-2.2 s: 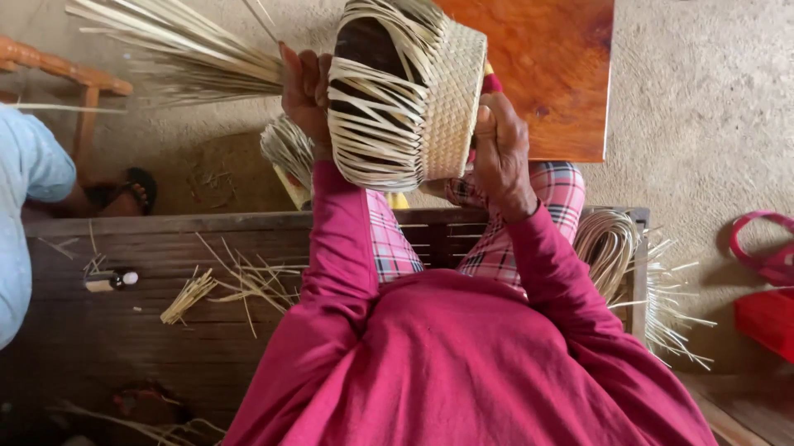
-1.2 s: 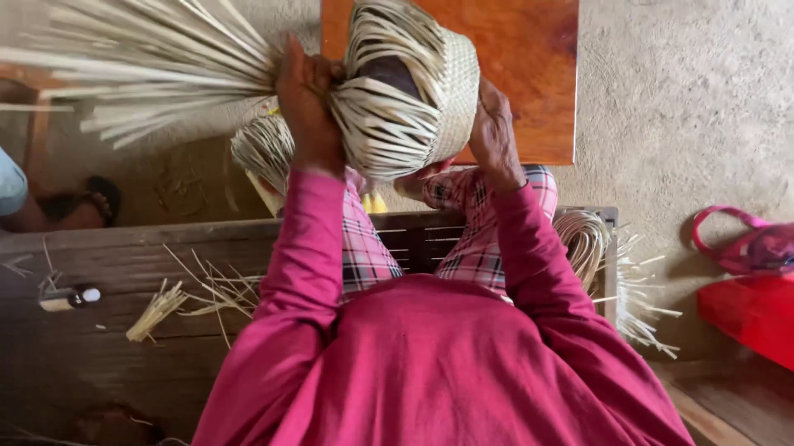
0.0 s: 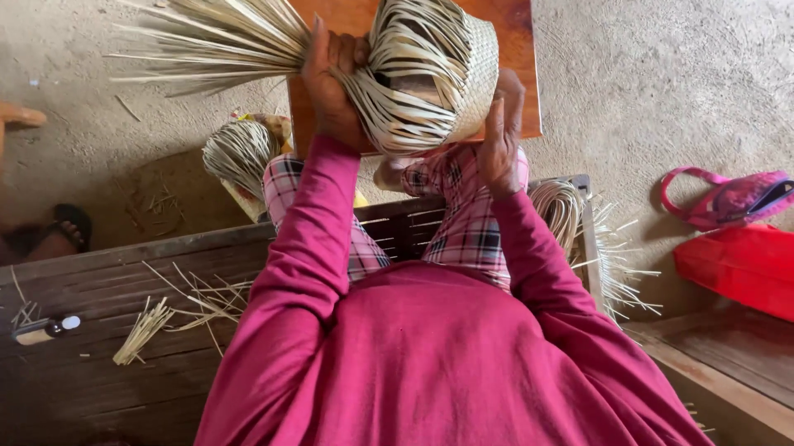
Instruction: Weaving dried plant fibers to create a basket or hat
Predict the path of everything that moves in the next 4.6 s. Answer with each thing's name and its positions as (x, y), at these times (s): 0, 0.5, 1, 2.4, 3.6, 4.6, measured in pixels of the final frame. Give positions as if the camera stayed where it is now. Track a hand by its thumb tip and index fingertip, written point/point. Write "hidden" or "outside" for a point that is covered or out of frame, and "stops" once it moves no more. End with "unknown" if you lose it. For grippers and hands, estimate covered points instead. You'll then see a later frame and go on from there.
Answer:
partly woven straw hat on a wooden mold: (424, 77) (420, 78) (418, 79) (430, 83) (407, 67) (382, 66)
left hand: (322, 20)/(333, 67) (111, 29)/(143, 16) (461, 127)/(453, 105) (454, 107)/(454, 94) (429, 107)/(404, 100) (385, 101)/(379, 114)
right hand: (502, 99)/(492, 72) (468, 114)/(487, 69) (466, 115)/(489, 72) (475, 112)/(494, 70) (426, 81)/(445, 37) (363, 13)/outside

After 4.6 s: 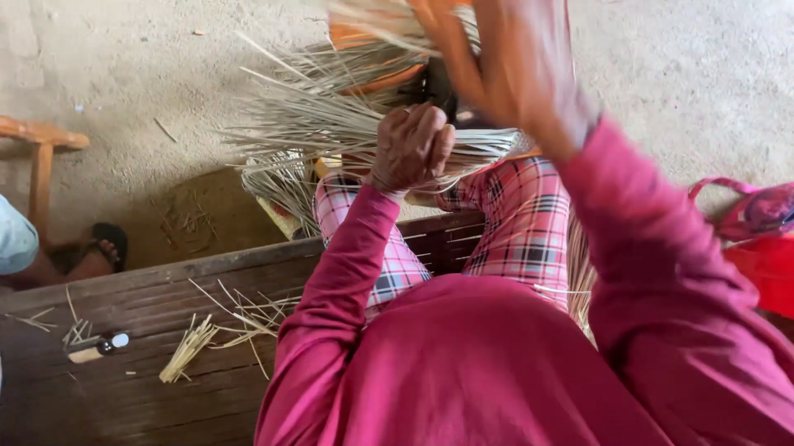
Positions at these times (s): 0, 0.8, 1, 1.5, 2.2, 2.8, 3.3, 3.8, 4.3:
partly woven straw hat on a wooden mold: (444, 97) (483, 83) (491, 84) (483, 90) (470, 91) (470, 91) (489, 89) (499, 98) (506, 100)
left hand: (447, 129)/(438, 141) (423, 161)/(419, 107) (423, 151)/(406, 75) (407, 119)/(409, 67) (334, 79)/(361, 62) (372, 83)/(396, 52) (395, 102)/(406, 84) (417, 116)/(402, 98) (518, 129)/(502, 138)
right hand: (454, 55)/(466, 40) (432, 112)/(439, 107) (396, 161)/(435, 104) (412, 119)/(418, 90) (407, 116)/(411, 90) (408, 118)/(414, 86) (405, 129)/(406, 108) (536, 127)/(534, 126) (542, 124)/(537, 120)

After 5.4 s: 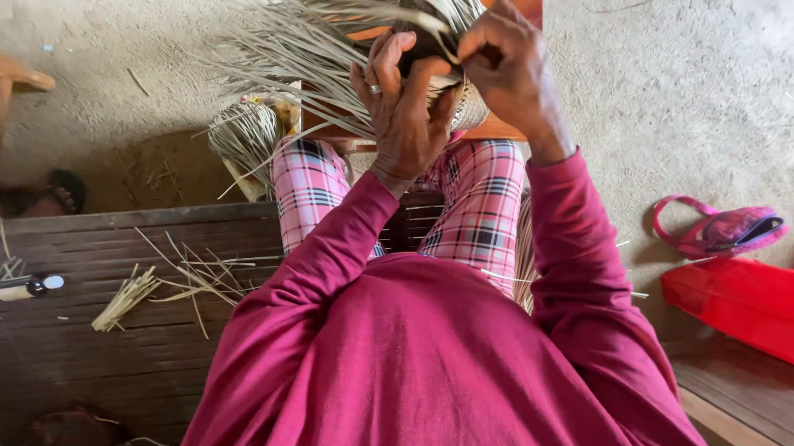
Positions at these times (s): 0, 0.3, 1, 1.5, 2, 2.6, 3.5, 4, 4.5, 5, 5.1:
partly woven straw hat on a wooden mold: (428, 62) (428, 71) (443, 69) (428, 65) (432, 61) (429, 62) (447, 62) stops
left hand: (457, 88)/(444, 73) (452, 91)/(446, 62) (461, 101)/(466, 94) (457, 92)/(443, 97) (445, 88)/(442, 98) (461, 88)/(460, 79) (454, 99)/(445, 96) stops
right hand: (476, 57)/(465, 60) (461, 72)/(460, 75) (509, 106)/(500, 123) outside (453, 58)/(462, 60) (500, 45)/(496, 57) (484, 103)/(485, 65) (483, 92)/(474, 91) (459, 62)/(471, 70) (469, 132)/(467, 129) (470, 137)/(457, 135)

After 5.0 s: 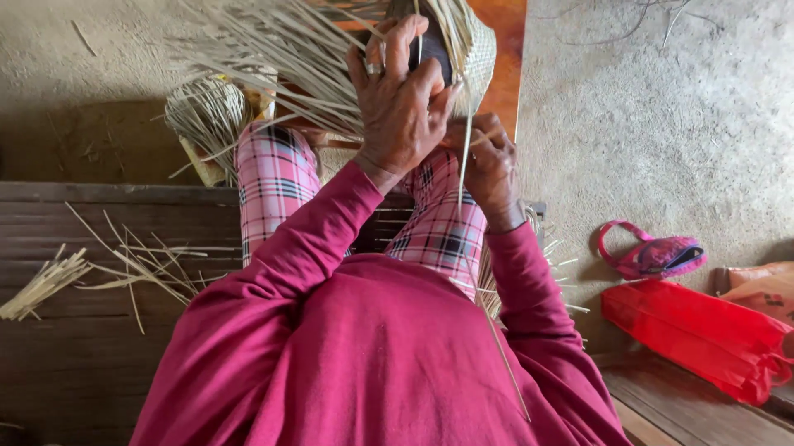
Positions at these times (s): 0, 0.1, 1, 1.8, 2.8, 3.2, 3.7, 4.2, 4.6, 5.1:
partly woven straw hat on a wooden mold: (434, 57) (435, 62) (409, 50) (425, 61) (432, 53) (423, 48) (425, 56) (433, 52) stops
left hand: (440, 94)/(431, 96) (445, 94)/(431, 97) (452, 83)/outside (468, 90)/(379, 5) (449, 85)/(462, 78) (448, 81)/(470, 37) (461, 78)/(475, 6) (429, 94)/(463, 6) (446, 88)/(460, 5) (446, 87)/(456, 22)
right hand: (451, 137)/(449, 133) (452, 142)/(440, 138) (453, 72)/(457, 69) (400, 174)/(378, 168) (477, 95)/(474, 78) (469, 107)/(485, 25) (465, 72)/(452, 66) (457, 79)/(457, 79) (467, 75)/(465, 88) (462, 98)/(465, 93)

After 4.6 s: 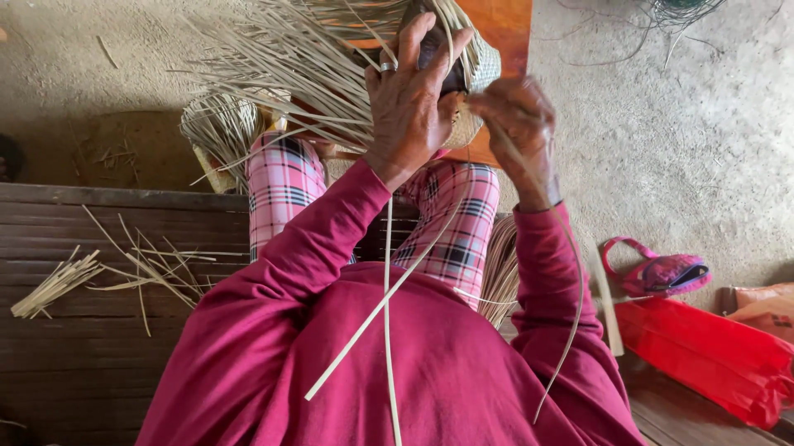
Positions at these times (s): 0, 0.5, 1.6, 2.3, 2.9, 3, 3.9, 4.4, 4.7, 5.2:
left hand: (454, 104)/(467, 28) (454, 104)/(463, 44) (466, 94)/(427, 8) (462, 94)/(442, 33) (447, 94)/(472, 57) (429, 94)/(477, 55) (428, 96)/(488, 31) (431, 90)/(486, 30) (456, 78)/(473, 14) (440, 94)/(461, 14)
right hand: (473, 92)/(471, 105) (468, 114)/(471, 109) (473, 84)/(473, 96) (384, 157)/(390, 165) (477, 131)/(495, 64) (479, 133)/(486, 64) (469, 85)/(475, 85) (460, 85)/(463, 80) (458, 86)/(460, 92) (465, 78)/(465, 89)

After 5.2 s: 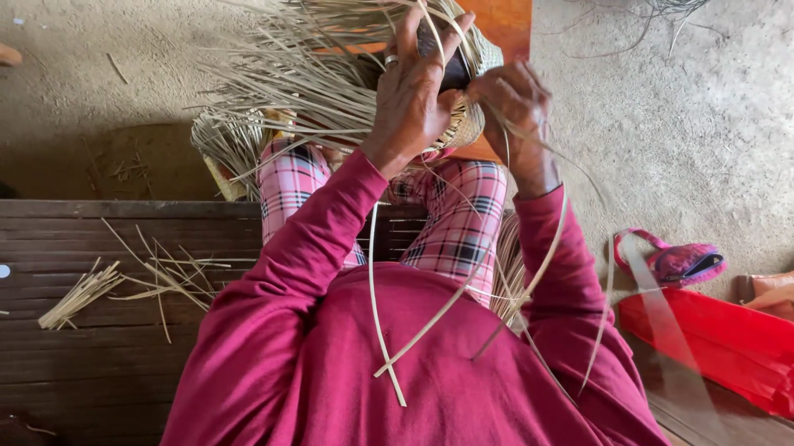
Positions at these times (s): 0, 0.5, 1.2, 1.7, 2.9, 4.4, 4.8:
left hand: (448, 94)/(467, 16) (466, 93)/(464, 29) (464, 88)/(457, 36) (473, 87)/(421, 17) (477, 77)/(405, 11) (455, 87)/(466, 38) (453, 92)/(473, 22)
right hand: (473, 77)/(473, 88) (475, 99)/(465, 100) (493, 109)/(477, 107) unknown

